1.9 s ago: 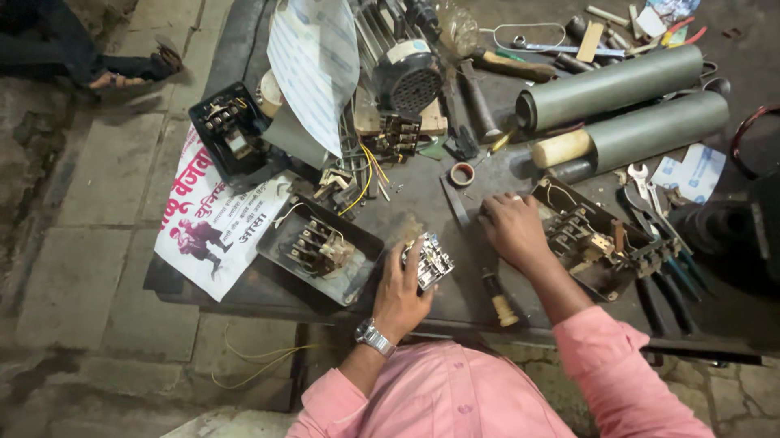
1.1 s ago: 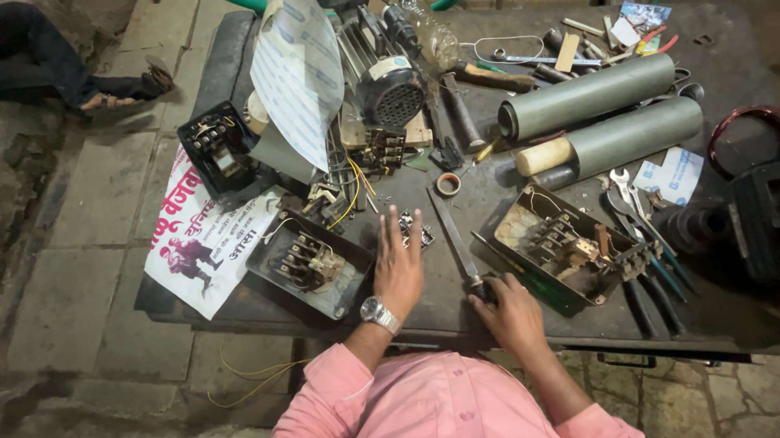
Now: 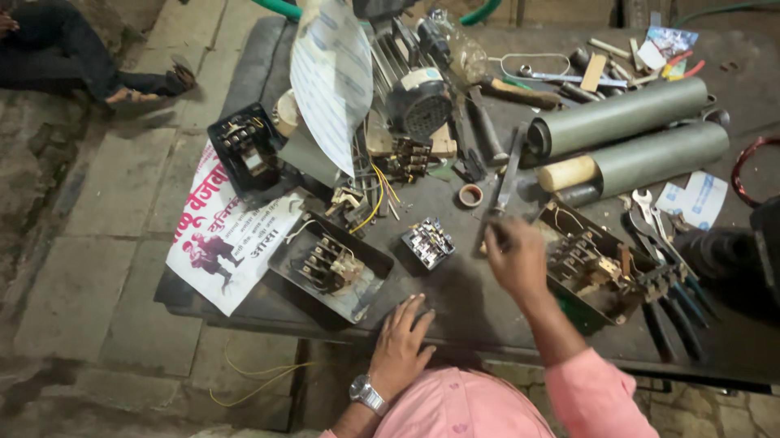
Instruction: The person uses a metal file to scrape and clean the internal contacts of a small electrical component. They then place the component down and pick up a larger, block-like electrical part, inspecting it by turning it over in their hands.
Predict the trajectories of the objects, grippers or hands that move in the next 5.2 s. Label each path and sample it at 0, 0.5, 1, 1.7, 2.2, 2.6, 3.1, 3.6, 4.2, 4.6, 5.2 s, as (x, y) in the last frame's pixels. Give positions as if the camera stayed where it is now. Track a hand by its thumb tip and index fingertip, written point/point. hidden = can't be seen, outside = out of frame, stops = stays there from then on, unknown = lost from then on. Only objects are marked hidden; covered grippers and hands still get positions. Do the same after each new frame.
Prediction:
small black relay with metal contacts: (428, 242) (428, 242) (428, 242) (428, 242) (428, 242) (428, 242) (428, 242) (429, 248) (367, 278) (358, 274) (351, 280)
dusty grey contactor block: (652, 281) (652, 281) (652, 281) (652, 281) (668, 292) (650, 273) (650, 270) (649, 278) (643, 270) (650, 268) (649, 273)
left hand: (432, 349)/(431, 312) (430, 351)/(428, 312) (438, 345)/(441, 307) (527, 257)/(520, 237) (506, 268)/(501, 254) (452, 306)/(446, 293) (437, 295)/(427, 272) (439, 269)/(420, 209) (380, 302)/(364, 244) (367, 303)/(353, 242) (359, 310)/(342, 254)
right hand: (489, 232)/(492, 225) (499, 310)/(496, 296) (527, 345)/(508, 318) (644, 329)/(689, 309) (642, 307)/(673, 292) (635, 289)/(663, 278) (643, 292)/(663, 277) (621, 288)/(650, 274) (619, 277)/(645, 258) (619, 281)/(644, 266) (621, 285)/(648, 275)

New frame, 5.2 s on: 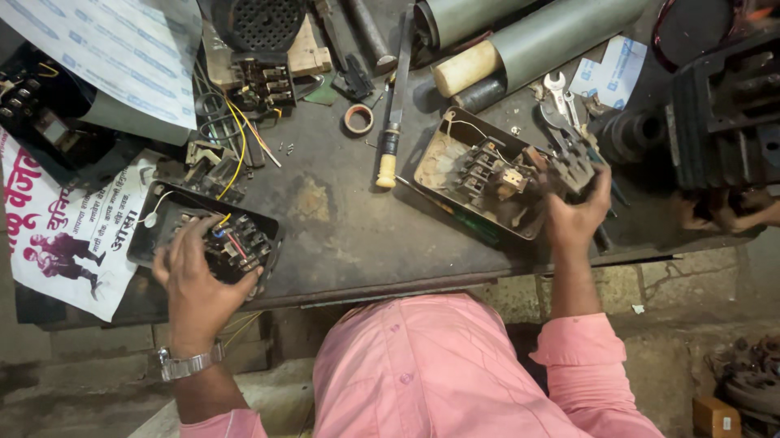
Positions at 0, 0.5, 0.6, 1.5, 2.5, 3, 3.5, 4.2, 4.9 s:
small black relay with metal contacts: (238, 245) (244, 243) (244, 242) (247, 244) (255, 240) stops
dusty grey contactor block: (569, 165) (565, 163) (564, 166) (563, 169) (560, 190) (395, 213) (383, 227) (387, 262) (379, 276)
left hand: (260, 272)/(215, 218) (264, 275)/(225, 214) (266, 274)/(226, 214) (271, 274)/(229, 215) (300, 256)/(244, 200) (422, 254)/(403, 227) (363, 224)/(392, 222) (338, 256)/(377, 227) (344, 245)/(371, 243)
right hand: (544, 179)/(572, 162) (547, 180)/(585, 141) (546, 187)/(587, 145) (557, 183)/(568, 148) (581, 200)/(591, 172) (406, 215)/(409, 187) (450, 198)/(452, 184) (401, 292)/(400, 262) (388, 268)/(398, 250)

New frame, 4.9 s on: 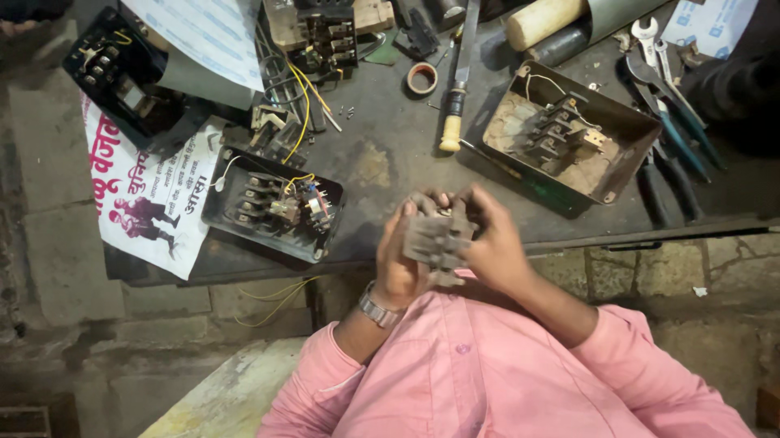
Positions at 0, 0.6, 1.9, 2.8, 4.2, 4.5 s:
dusty grey contactor block: (436, 240) (444, 249) (372, 216) (277, 255) (387, 260) (384, 269)
green sandpaper piece: (383, 51) (383, 51) (383, 51) hidden (464, 271) (463, 273)
brown abrasive strip: hidden hidden (403, 230) (388, 63) hidden hidden
left hand: (403, 206)/(429, 206) (410, 211)/(435, 208) (381, 228)/(368, 201) (258, 270)/(268, 253) (345, 256)/(371, 239) (341, 266)/(364, 252)
right hand: (444, 233)/(455, 215) (433, 236)/(440, 196) (450, 210)/(453, 173) (406, 59)/(408, 55) (464, 270)/(436, 255) (459, 271)/(439, 270)

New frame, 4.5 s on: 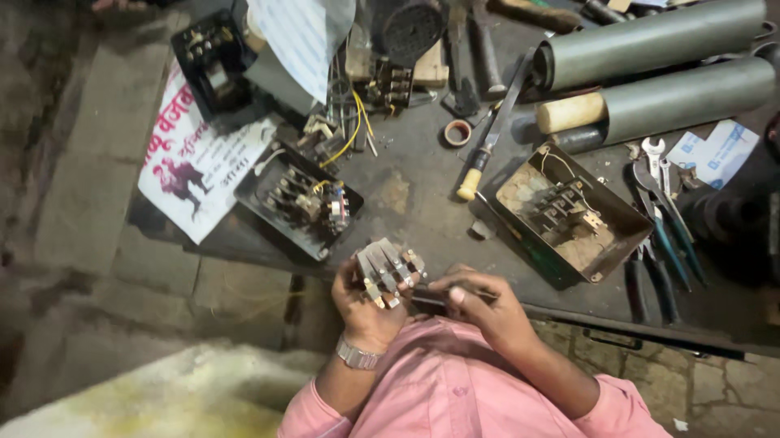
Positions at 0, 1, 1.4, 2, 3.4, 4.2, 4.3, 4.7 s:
dusty grey contactor block: (388, 271) (370, 222) (386, 240) (369, 232) (374, 232) (358, 233) (361, 232) (370, 228)
green sandpaper piece: (461, 290) (430, 273) (404, 270) (378, 277) hidden (392, 270) (397, 260) hidden
left hand: (350, 256)/(376, 249) (325, 209)/(345, 210) (342, 206)/(368, 200) (317, 215)/(344, 186) (330, 218)/(348, 206) (315, 211)/(333, 196) (316, 208)/(336, 194) (327, 213)/(347, 199)
right hand: (454, 295)/(436, 291) (431, 294)/(427, 273) (394, 279)/(395, 264) (392, 295)/(381, 271) (370, 283)/(364, 259) (403, 295)/(408, 261) (395, 285)/(397, 261) (368, 282)/(362, 258)

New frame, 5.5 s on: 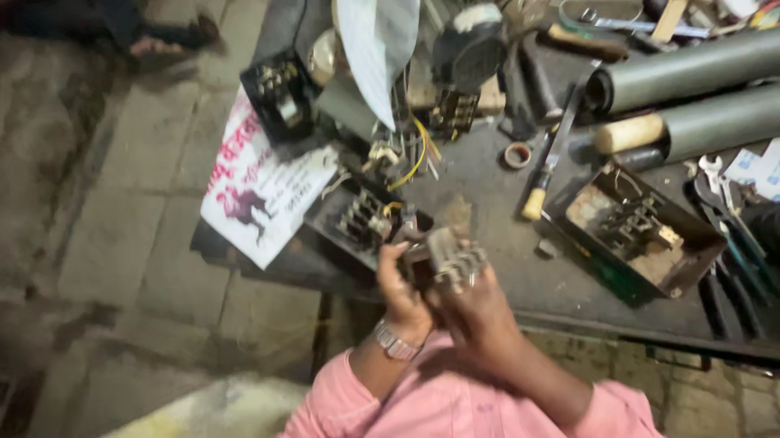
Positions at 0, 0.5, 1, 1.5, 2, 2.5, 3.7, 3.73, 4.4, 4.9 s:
dusty grey contactor block: (445, 262) (460, 272) (456, 267) (452, 266) (449, 272) (449, 270) (465, 252) (461, 250) (446, 257) (442, 257)
left hand: (400, 250)/(437, 236) (412, 252)/(445, 243) (414, 249)/(436, 244) (406, 247)/(445, 236) (404, 242)/(427, 236) (412, 246)/(441, 235) (434, 258)/(429, 241) (439, 260)/(427, 242) (402, 236)/(423, 228) (405, 237)/(449, 226)
right hand: (440, 313)/(432, 291) (447, 312)/(436, 287) (448, 307)/(442, 288) (449, 313)/(446, 304) (453, 314)/(444, 301) (450, 313)/(439, 294) (457, 302)/(446, 284) (458, 301)/(448, 285) (453, 302)/(439, 287) (451, 309)/(436, 284)

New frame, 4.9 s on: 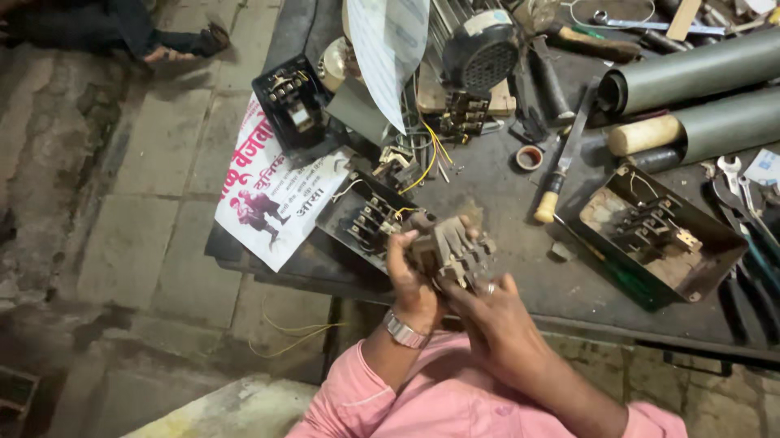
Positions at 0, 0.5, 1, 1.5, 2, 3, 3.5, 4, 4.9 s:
dusty grey contactor block: (452, 251) (465, 255) (471, 251) (463, 252) (478, 250) (462, 242) (426, 248) (573, 340) (500, 244)
green sandpaper piece: hidden hidden hidden hidden hidden hidden (530, 247) (601, 284) (583, 314)
brown abrasive strip: hidden hidden hidden hidden hidden hidden (528, 258) (599, 300) hidden
left hand: (415, 230)/(460, 219) (419, 231)/(455, 223) (421, 234)/(450, 225) (420, 240)/(442, 230) (431, 242)/(447, 232) (416, 229)/(434, 224) (380, 225)/(407, 214) (493, 335)/(499, 257) (438, 214)/(479, 205)
right hand: (461, 303)/(446, 278) (469, 306)/(451, 268) (465, 302)/(445, 272) (466, 303)/(454, 284) (476, 302)/(460, 275) (474, 301)/(447, 274) (551, 276)/(527, 258) (622, 311)/(592, 291) (555, 343)/(547, 314)

